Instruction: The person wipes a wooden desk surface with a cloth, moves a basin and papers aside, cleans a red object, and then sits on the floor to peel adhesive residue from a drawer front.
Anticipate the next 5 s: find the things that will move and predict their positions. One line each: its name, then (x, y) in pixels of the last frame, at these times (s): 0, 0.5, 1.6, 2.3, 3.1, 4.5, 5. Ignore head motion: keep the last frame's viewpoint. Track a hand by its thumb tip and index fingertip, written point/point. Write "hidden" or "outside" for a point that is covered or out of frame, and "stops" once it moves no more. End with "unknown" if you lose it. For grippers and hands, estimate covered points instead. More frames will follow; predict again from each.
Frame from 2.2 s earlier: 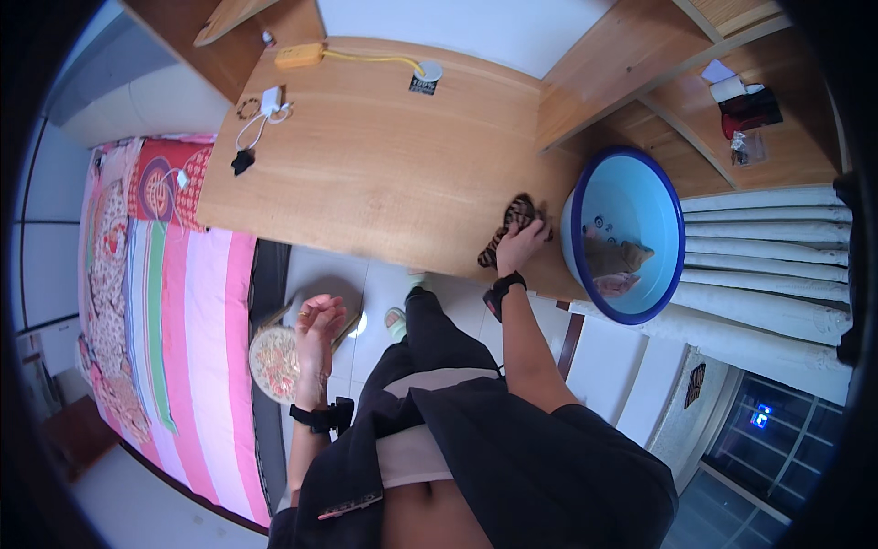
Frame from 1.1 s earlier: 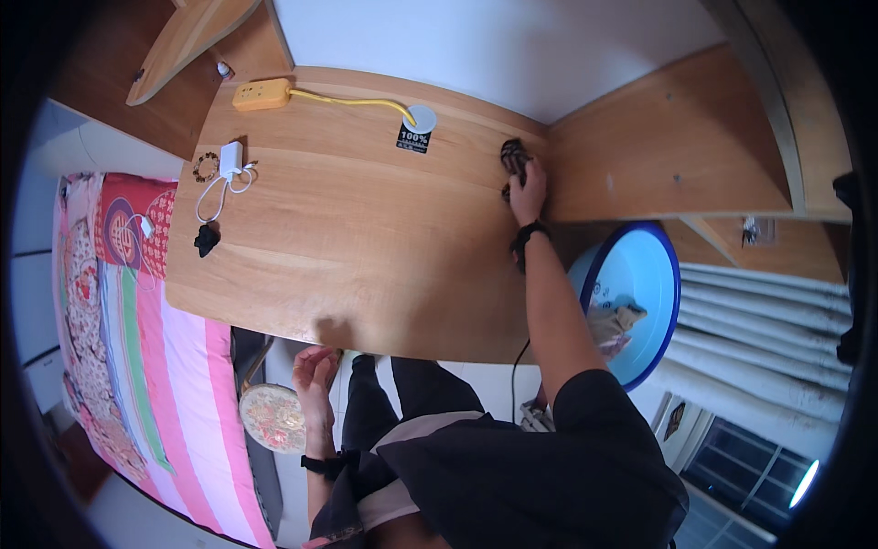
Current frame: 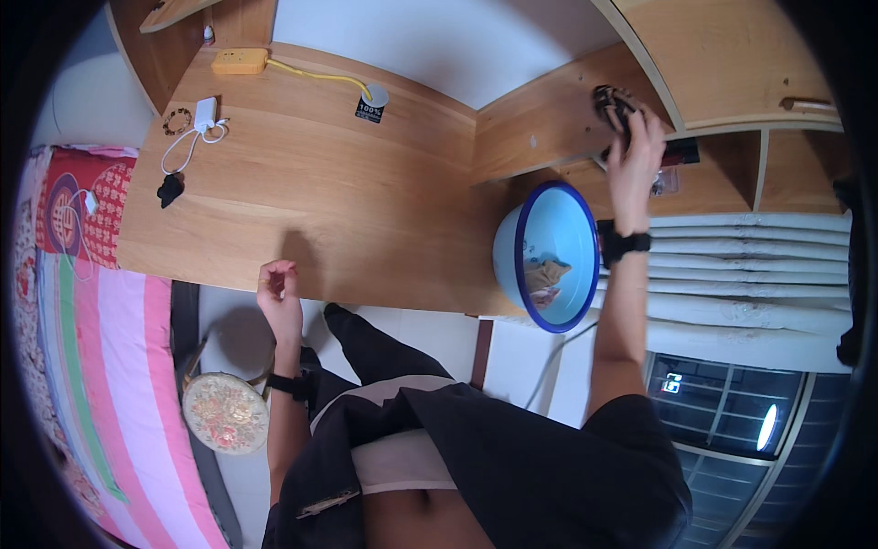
brown and black striped cloth: (616, 111) (503, 159) (526, 149) (634, 89) (538, 108) (462, 221) (298, 240)
left hand: (291, 271)/(291, 268) (301, 259)/(302, 255) (312, 263)/(309, 255) (313, 261)/(309, 254) (306, 266)/(304, 259) (250, 309)/(253, 305) (287, 326)/(289, 317)
right hand: (614, 144)/(615, 118) (486, 169)/(486, 155) (532, 140)/(522, 133) (626, 94)/(632, 79) (529, 101)/(542, 88) (444, 218)/(463, 213) (317, 248)/(308, 235)

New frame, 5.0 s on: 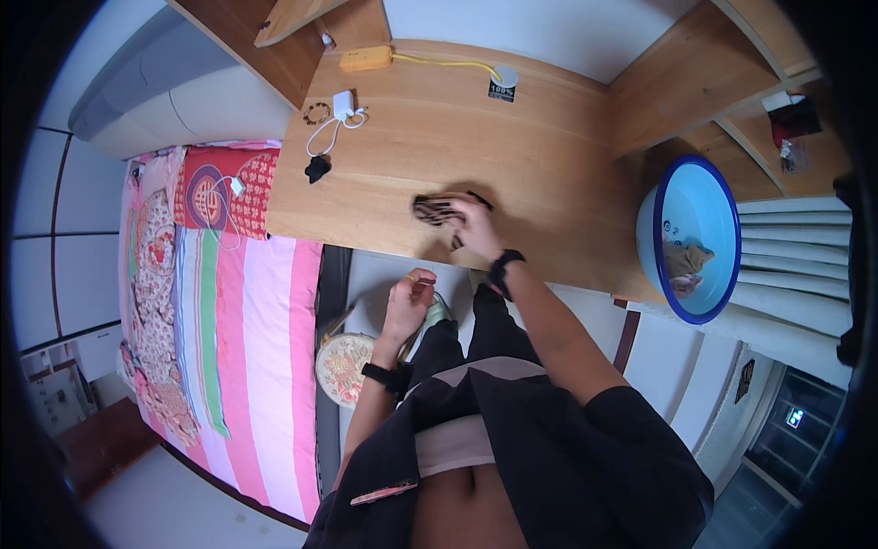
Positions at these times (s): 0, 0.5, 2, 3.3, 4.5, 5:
brown and black striped cloth: (443, 211) (528, 183) (565, 274) (299, 227) (602, 282) (501, 254)
small black fabric bundle: (317, 167) (317, 167) (317, 167) (317, 167) (317, 167) (336, 209)
left hand: (427, 289)/(431, 281) (384, 326)/(383, 319) (389, 369)/(387, 360) (380, 347)/(378, 340) (324, 180)/(321, 162) (339, 213)/(343, 203)
right hand: (462, 219)/(453, 207) (510, 193)/(523, 174) (565, 279)/(564, 260) (292, 244)/(281, 242) (587, 290)/(597, 279) (496, 273)/(500, 254)

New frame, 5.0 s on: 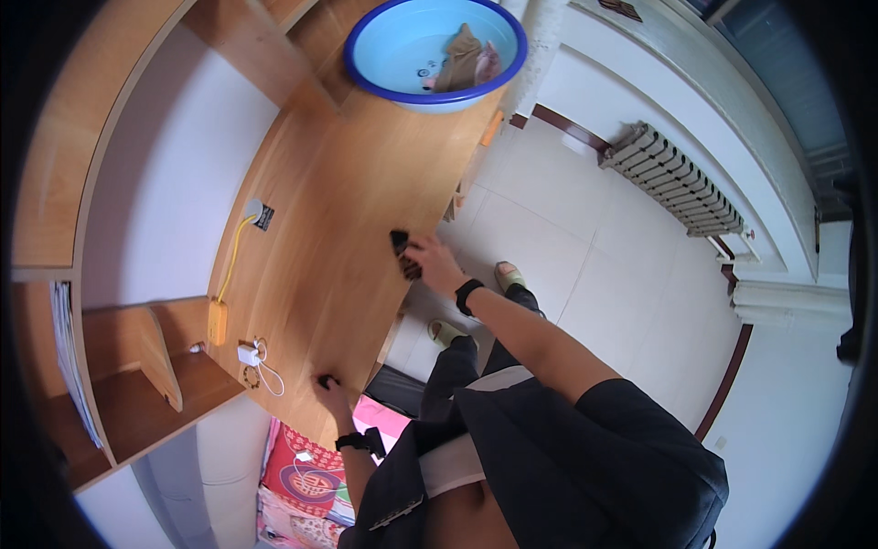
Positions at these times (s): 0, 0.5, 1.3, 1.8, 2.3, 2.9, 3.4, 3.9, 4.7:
brown and black striped cloth: (407, 254) (473, 267) (492, 224) (801, 153) (708, 130) (511, 132) (431, 162) (446, 126) (427, 158)
small black fabric bundle: (325, 382) (379, 329) (362, 312) outside (304, 427) (399, 212) (377, 206) (387, 194) (373, 207)
left hand: (332, 379)/(326, 372) (382, 321)/(378, 322) (358, 310)/(346, 306) outside unknown
right hand: (424, 264)/(407, 255) (471, 263)/(459, 249) (494, 216)/(483, 202) (811, 141)/(810, 134) unknown

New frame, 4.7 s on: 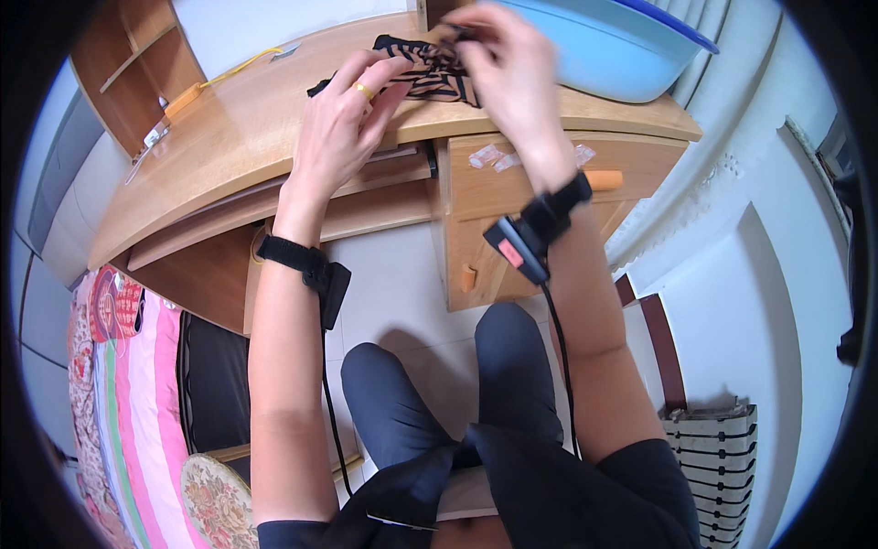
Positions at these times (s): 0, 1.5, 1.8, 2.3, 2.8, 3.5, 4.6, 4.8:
brown and black striped cloth: (432, 70) (454, 75) stops
left hand: (404, 88)/(407, 73) (400, 85)/(391, 79) (400, 85)/(391, 80) (398, 86)/(388, 79) (464, 182)/(455, 173) (489, 170)/(482, 161) (494, 171)/(491, 158) (497, 176)/(495, 166)
right hand: (474, 55)/(461, 34) (489, 197)/(499, 193) (462, 166)/(475, 163) (476, 160)/(485, 164) (523, 178)/(529, 179) (514, 181)/(519, 171) (522, 176)/(523, 170) (528, 178)/(524, 171)

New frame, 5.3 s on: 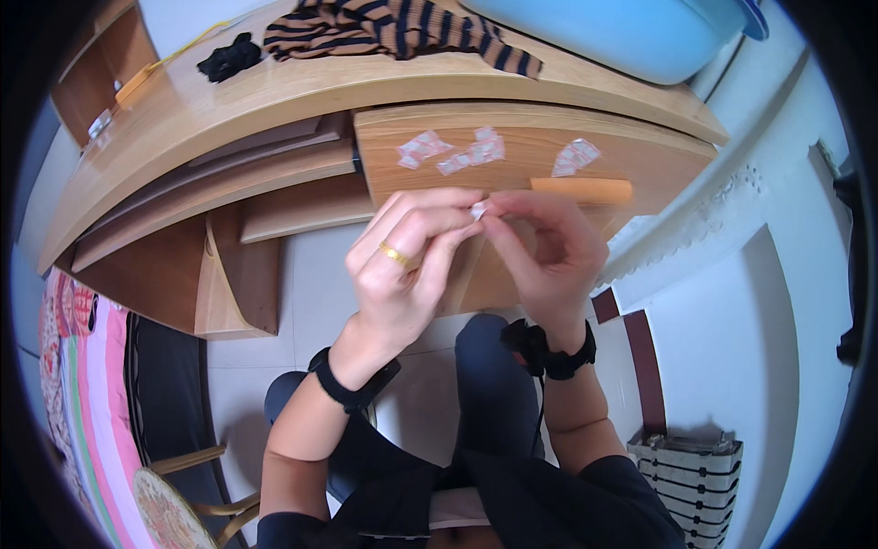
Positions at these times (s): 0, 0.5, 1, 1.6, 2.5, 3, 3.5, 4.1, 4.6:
tiny white sticker scrap: (479, 210) (476, 222) (463, 211) (450, 199) (443, 192) (422, 181) (421, 179) (420, 186) (415, 177)
left hand: (465, 226)/(462, 218) (462, 230)/(450, 227) (454, 222)/(443, 218) (445, 207)/(432, 204) (439, 200)/(428, 197) (419, 191)/(411, 199) (419, 189)/(406, 206) (416, 194)/(403, 213) (412, 186)/(398, 205)
right hand: (494, 220)/(496, 195) (590, 164)/(597, 149) (599, 148)/(595, 139) (588, 147)/(593, 139) (578, 125)/(574, 118) (583, 145)/(583, 124) (576, 137)/(574, 127) (574, 128)/(578, 121) (578, 141)/(583, 137)

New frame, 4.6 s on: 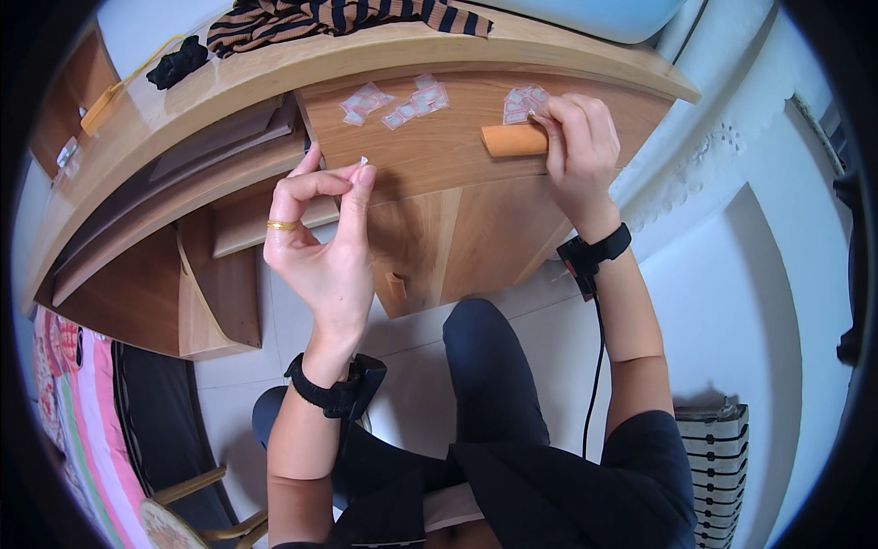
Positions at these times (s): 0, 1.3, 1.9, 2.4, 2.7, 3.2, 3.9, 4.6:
pink and white sticker piece: (532, 102) (549, 120) (546, 122) (557, 132) (560, 135) (569, 133) (572, 161) (554, 138)
wooden drawer with orange handle: (494, 125) (502, 142) stops
right hand: (539, 108)/(542, 103) (552, 121)/(562, 122) (547, 121)/(560, 117) (556, 134)/(568, 132) (562, 137)/(573, 137) (577, 134)/(589, 134) (573, 145)/(586, 152) (558, 135)/(572, 140)

